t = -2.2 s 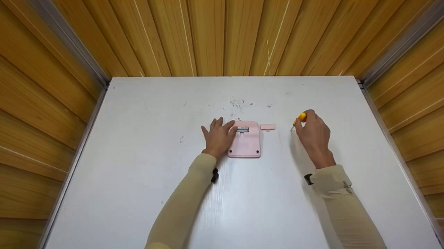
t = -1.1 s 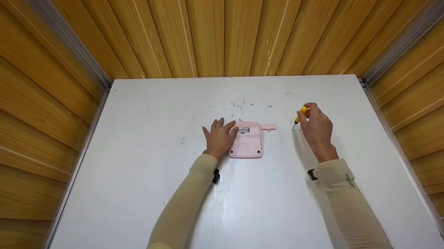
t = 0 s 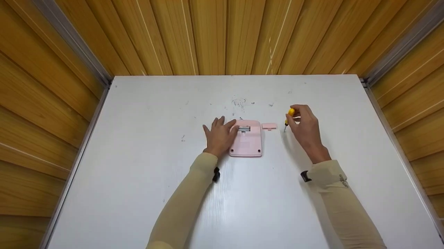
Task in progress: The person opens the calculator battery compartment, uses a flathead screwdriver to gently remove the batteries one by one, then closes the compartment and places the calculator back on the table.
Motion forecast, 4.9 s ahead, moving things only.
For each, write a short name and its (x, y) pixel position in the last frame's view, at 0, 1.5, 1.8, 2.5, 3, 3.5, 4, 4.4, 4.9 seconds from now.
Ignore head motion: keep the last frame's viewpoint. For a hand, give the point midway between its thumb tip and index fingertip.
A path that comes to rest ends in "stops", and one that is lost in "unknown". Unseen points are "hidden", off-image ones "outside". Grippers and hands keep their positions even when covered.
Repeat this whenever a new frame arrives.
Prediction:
yellow-handled screwdriver: (289, 116) (278, 111) (274, 111) (265, 114) (262, 116) stops
right hand: (293, 114) (280, 112) (276, 111) (269, 112) (267, 114) stops

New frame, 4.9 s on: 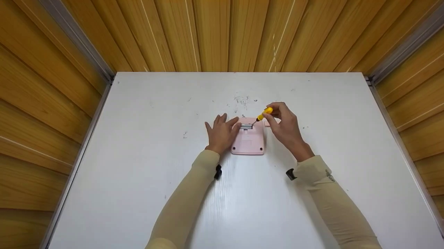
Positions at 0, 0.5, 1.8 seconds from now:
yellow-handled screwdriver: (264, 115) (266, 115) (274, 117)
right hand: (269, 113) (274, 112) (287, 114)

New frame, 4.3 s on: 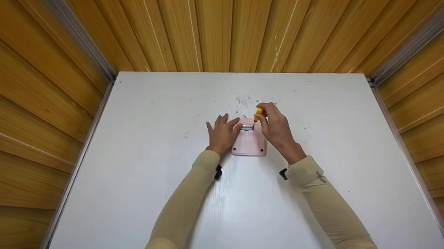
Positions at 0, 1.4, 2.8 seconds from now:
yellow-handled screwdriver: (257, 115) (260, 116) (275, 119)
right hand: (260, 113) (264, 114) (288, 117)

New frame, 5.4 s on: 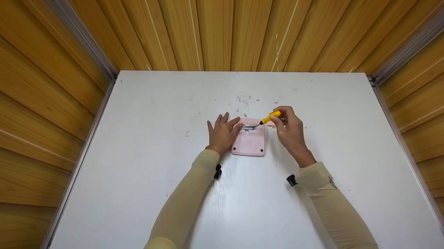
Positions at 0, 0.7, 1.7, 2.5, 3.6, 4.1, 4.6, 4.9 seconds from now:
yellow-handled screwdriver: (268, 118) (265, 118) (269, 118) (277, 121) (277, 122) (277, 121) stops
right hand: (277, 116) (272, 116) (277, 116) (289, 119) (290, 121) (289, 119) stops

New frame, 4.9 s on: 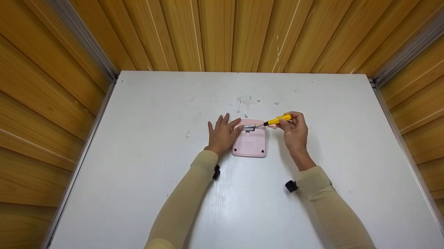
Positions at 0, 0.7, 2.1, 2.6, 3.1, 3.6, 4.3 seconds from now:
yellow-handled screwdriver: (275, 121) (275, 120) (281, 116) (290, 113) (302, 113) (307, 113) (309, 118)
right hand: (287, 118) (287, 117) (291, 113) (299, 110) (309, 111) (314, 113) (314, 118)

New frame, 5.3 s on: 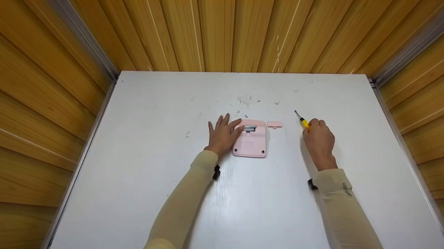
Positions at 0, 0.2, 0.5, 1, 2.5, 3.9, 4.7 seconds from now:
right hand: (313, 129) (313, 130) (313, 131) (313, 133) (308, 128) (271, 124) (262, 127)

